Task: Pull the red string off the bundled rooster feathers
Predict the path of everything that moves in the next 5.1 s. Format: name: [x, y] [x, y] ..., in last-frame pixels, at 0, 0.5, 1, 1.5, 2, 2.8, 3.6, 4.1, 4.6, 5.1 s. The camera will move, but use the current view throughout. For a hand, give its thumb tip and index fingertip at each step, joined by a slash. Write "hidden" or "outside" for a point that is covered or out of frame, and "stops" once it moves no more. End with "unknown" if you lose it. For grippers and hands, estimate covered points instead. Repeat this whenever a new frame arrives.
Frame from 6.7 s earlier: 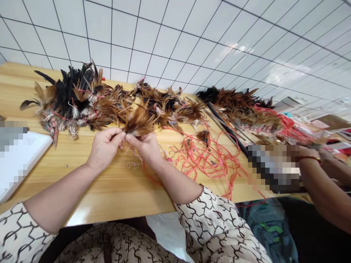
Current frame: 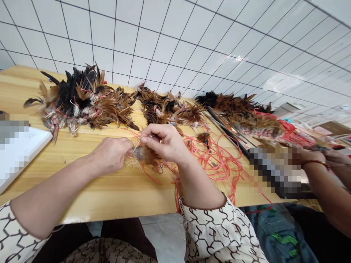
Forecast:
brown feather bundle with pale string: [146, 155] [131, 119] [142, 156] [136, 123] [136, 126] [134, 125] [131, 127] [131, 128] [129, 129] [127, 137]
left hand: [128, 151]/[125, 157] [120, 129]/[120, 137] [124, 152]/[126, 156] [125, 131]/[124, 140] [124, 132]/[118, 141] [128, 134]/[122, 143] [129, 142]/[128, 146] [128, 142]/[127, 147] [128, 143]/[126, 149] [123, 139]/[124, 143]
right hand: [139, 139]/[143, 144] [127, 143]/[128, 148] [138, 142]/[138, 146] [122, 138]/[126, 146] [126, 144]/[126, 152] [125, 139]/[125, 143] [127, 142]/[130, 137] [127, 141]/[128, 143] [131, 137]/[131, 140] [129, 139]/[130, 141]

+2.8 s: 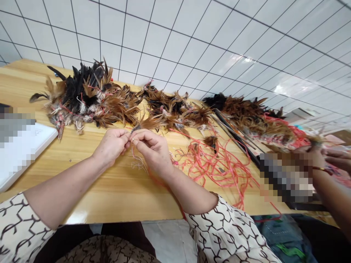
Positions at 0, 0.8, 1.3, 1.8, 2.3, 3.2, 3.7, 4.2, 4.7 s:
brown feather bundle with pale string: [142, 126] [139, 128] [139, 129] [136, 130] [133, 138] [134, 143] [133, 142] stops
left hand: [135, 135]/[128, 144] [135, 143]/[135, 147] [135, 144]/[134, 149] [135, 144]/[133, 151] [129, 140]/[130, 144] [132, 142]/[133, 147] [133, 142]/[134, 141] [134, 143]/[134, 141] [133, 142]/[133, 145]
right hand: [132, 140]/[132, 145] [134, 143]/[137, 138] [134, 142]/[135, 145] [138, 138]/[138, 141] [135, 140]/[136, 142] stops

